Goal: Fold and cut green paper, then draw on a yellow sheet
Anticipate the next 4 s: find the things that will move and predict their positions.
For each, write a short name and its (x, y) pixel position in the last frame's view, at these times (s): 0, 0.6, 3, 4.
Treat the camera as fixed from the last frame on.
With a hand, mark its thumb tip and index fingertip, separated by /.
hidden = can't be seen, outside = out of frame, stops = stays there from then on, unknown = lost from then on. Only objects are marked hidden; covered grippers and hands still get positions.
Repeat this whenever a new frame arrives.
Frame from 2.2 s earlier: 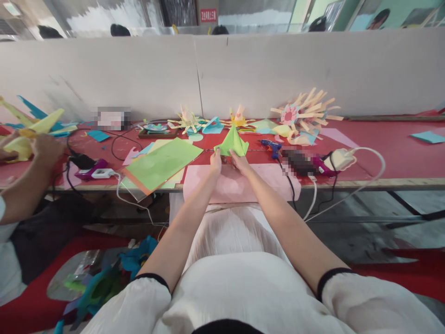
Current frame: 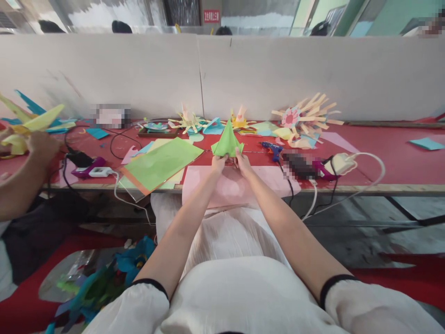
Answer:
folded green paper: (227, 142) (229, 141) (232, 154) (213, 138)
left hand: (230, 154)/(229, 153) (226, 152)/(229, 156) (225, 161)/(228, 162) (210, 147)/(210, 145)
right hand: (237, 147)/(236, 163) (236, 146)/(235, 162) (249, 134)/(243, 131) unknown

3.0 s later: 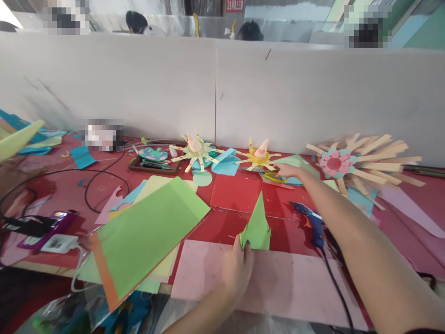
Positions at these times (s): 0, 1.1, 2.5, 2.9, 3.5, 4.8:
folded green paper: (257, 228) (232, 213) (252, 211) (256, 229) (270, 210) (251, 210)
yellow and red handled scissors: (276, 178) hidden (273, 222) (278, 221) (328, 236) (284, 236)
left hand: (246, 244)/(249, 240) (226, 227)/(227, 220) unknown

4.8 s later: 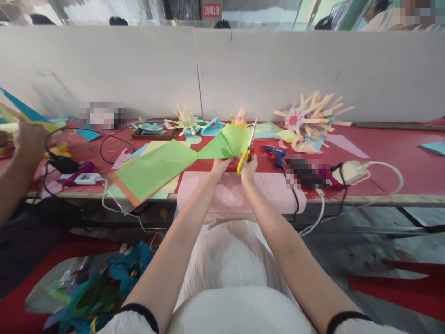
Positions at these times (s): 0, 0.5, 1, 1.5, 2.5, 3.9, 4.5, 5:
folded green paper: (226, 143) (237, 138) (232, 137) (233, 138) (236, 137) (225, 138) (218, 145) (224, 143)
yellow and red handled scissors: (247, 151) (245, 155) (243, 153) (243, 153) (245, 153) (236, 152) (238, 153) (245, 153)
left hand: (235, 158)/(233, 156) (235, 155)/(232, 155) (230, 151)/(227, 153) (212, 149)/(215, 150) (211, 154)/(208, 148) (237, 154)/(235, 144) (225, 151)/(222, 146) (231, 155)/(229, 150)
right hand: (241, 153)/(246, 157) (239, 154)/(245, 157) (235, 153)/(243, 157) (237, 153)/(244, 158) (239, 152)/(245, 158) (233, 157)/(237, 154) (232, 155)/(236, 156) (238, 153)/(244, 157)

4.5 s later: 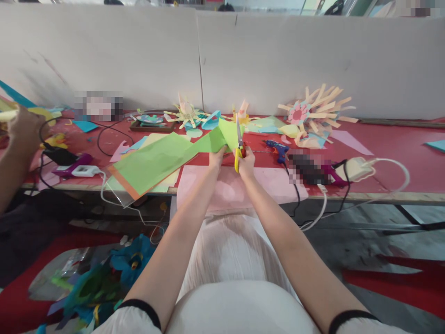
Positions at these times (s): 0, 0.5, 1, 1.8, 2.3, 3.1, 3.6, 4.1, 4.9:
folded green paper: (219, 138) (226, 136) (226, 135) (218, 98) (212, 83) (212, 95) (209, 91) (230, 109) (228, 113)
yellow and red handled scissors: (239, 148) (247, 148) (247, 146) (238, 152) (231, 156) (229, 158) (228, 159) (237, 160) (239, 160)
left hand: (227, 145)/(223, 140) (232, 149)/(230, 144) (232, 150)/(233, 151) (214, 118)/(217, 124) (213, 105)/(215, 107) (212, 117)/(214, 121) (210, 115)/(213, 117) (225, 129)/(227, 132) (226, 132)/(228, 137)

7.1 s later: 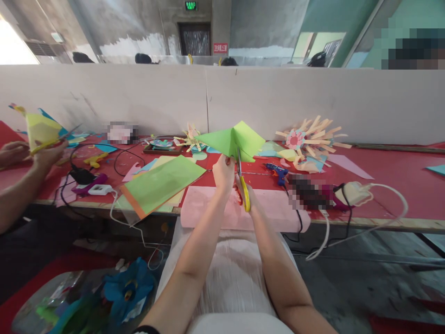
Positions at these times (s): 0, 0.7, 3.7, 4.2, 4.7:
folded green paper: (234, 141) (234, 141) (238, 150) stops

